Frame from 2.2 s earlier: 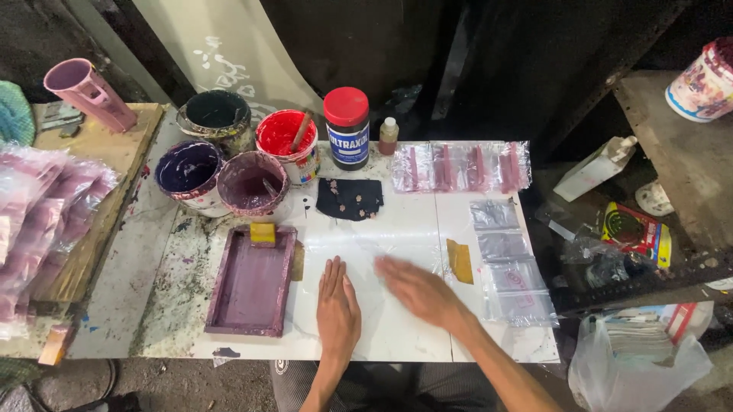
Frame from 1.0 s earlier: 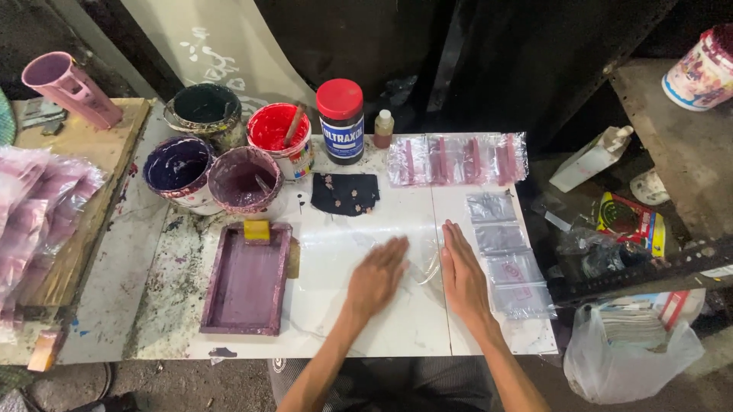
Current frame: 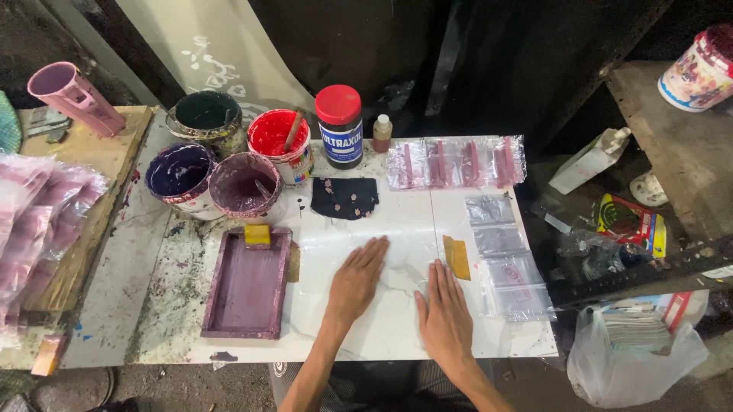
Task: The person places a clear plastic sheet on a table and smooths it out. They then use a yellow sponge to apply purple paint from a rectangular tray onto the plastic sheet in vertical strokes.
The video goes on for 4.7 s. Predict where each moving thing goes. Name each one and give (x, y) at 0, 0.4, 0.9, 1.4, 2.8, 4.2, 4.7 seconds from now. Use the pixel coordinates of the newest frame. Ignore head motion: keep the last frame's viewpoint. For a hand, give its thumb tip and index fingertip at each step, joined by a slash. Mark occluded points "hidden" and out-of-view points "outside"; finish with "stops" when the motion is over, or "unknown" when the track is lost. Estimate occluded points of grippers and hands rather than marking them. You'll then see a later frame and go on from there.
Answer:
purple rectangular screen frame tray: (247, 284) (247, 284) (247, 284) (247, 284) (313, 268) stops
left hand: (380, 265)/(386, 242) (377, 272)/(378, 246) (333, 271)/(317, 245) (244, 277)/(247, 267) (277, 272)/(292, 282) (266, 278)/(277, 263) (268, 282)/(278, 265)
right hand: (415, 295)/(432, 264) (406, 274)/(413, 244) (414, 275)/(436, 243) (368, 282)/(362, 264) (344, 279)/(341, 269) (379, 262)/(371, 249) (353, 284)/(344, 269)

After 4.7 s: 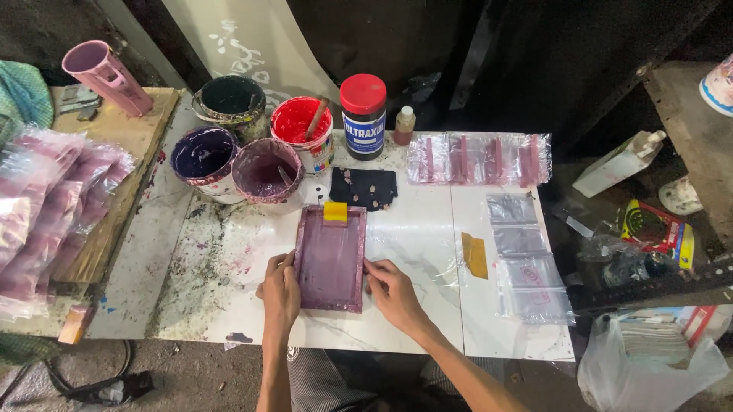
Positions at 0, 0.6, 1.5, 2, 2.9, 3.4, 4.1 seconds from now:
yellow sponge squeegee: (334, 212) (334, 212) (334, 212) (334, 212) (334, 212) (334, 213) (326, 234)
left hand: (285, 269)/(296, 253) (283, 269)/(294, 254) (333, 327)/(286, 243) (333, 319)/(280, 243) (334, 320)/(279, 244) (322, 318)/(296, 254) (323, 317)/(300, 257)
right hand: (369, 277)/(361, 261) (390, 264)/(380, 252) (370, 277)/(365, 258) (368, 276)/(362, 259) (368, 278)/(363, 259) (341, 213)/(340, 194) (339, 244)/(326, 233)

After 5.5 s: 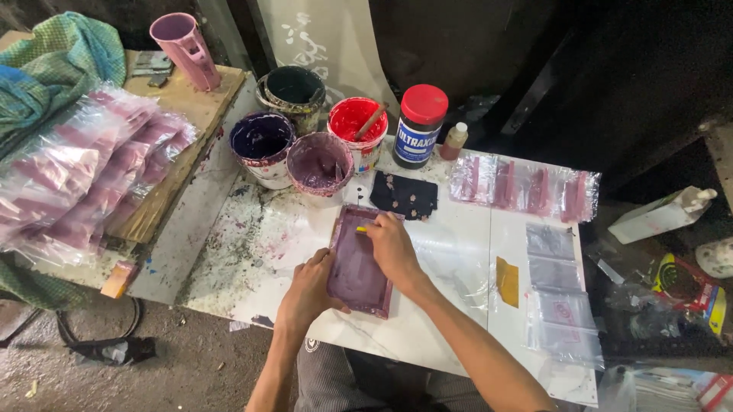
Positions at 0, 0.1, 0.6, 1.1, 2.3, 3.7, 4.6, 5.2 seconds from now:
yellow sponge squeegee: (362, 230) (359, 227) (347, 278) (344, 272) (363, 231) (364, 223) (370, 227) (372, 215)
right hand: (370, 233)/(365, 233) (368, 229)/(363, 227) (364, 291)/(352, 281) (354, 279)/(350, 276) (376, 241)/(368, 235) (374, 229)/(366, 225) (369, 227)/(370, 227) (377, 210)/(372, 202)

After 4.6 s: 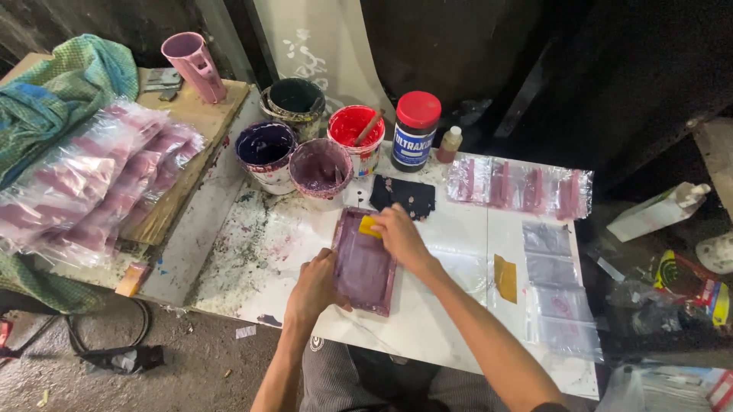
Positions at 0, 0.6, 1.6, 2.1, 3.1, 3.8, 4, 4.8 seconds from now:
left hand: (341, 311)/(338, 265) (352, 299)/(336, 260) (335, 255)/(334, 245) stops
right hand: (369, 227)/(370, 227) (377, 210)/(371, 202) (401, 269)/(401, 252) (401, 270)/(401, 253) (400, 270)/(401, 252) (400, 270)/(401, 252) (400, 270)/(401, 252) (406, 265)/(404, 250)

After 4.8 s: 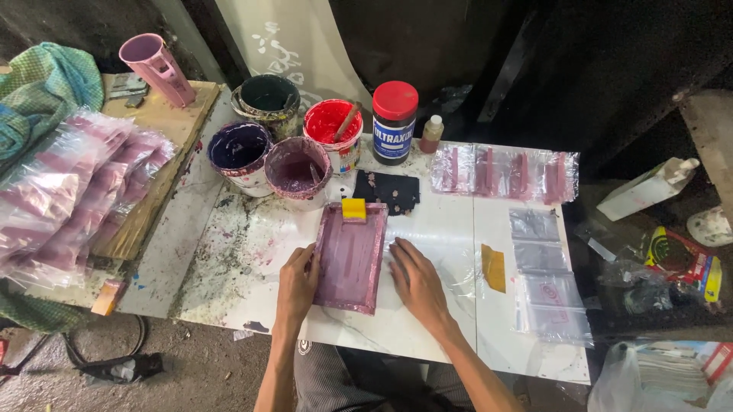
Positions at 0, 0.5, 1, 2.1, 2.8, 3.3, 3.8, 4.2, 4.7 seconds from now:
purple rectangular screen frame tray: (349, 257) (392, 273) (399, 273) (383, 264) stops
left hand: (318, 256)/(319, 246) (359, 277)/(358, 265) (371, 277)/(360, 256) (347, 283)/(348, 271) (349, 289)/(347, 280) (350, 289)/(348, 281) (351, 290)/(348, 280) (348, 288)/(345, 278) (380, 324)/(353, 256)
right hand: (391, 264)/(388, 248) (422, 284)/(430, 269) (424, 279)/(433, 264) (410, 266)/(417, 254) (410, 266)/(420, 252) (410, 266)/(421, 252) (410, 265)/(421, 252) (411, 263)/(422, 252) (416, 212)/(421, 191)

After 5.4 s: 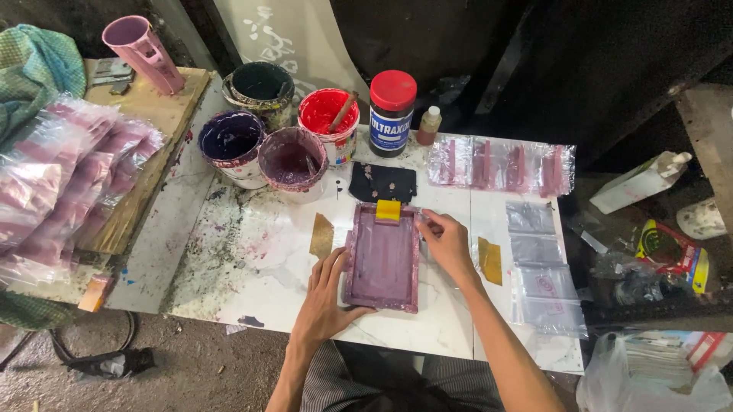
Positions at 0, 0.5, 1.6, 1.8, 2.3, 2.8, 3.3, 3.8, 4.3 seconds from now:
yellow sponge squeegee: (388, 211) (387, 210) (382, 229) (381, 217) (377, 260) (373, 278) (385, 218) (382, 277) (387, 268)
left hand: (376, 311)/(346, 252) (377, 309)/(357, 261) stops
right hand: (417, 224)/(423, 210) (389, 207)/(387, 192) (386, 236)/(386, 232) (387, 221)/(388, 222) (397, 271)/(385, 261) (396, 285)/(376, 282) (393, 223)/(386, 220) (398, 289)/(386, 274) (397, 274)/(385, 262)

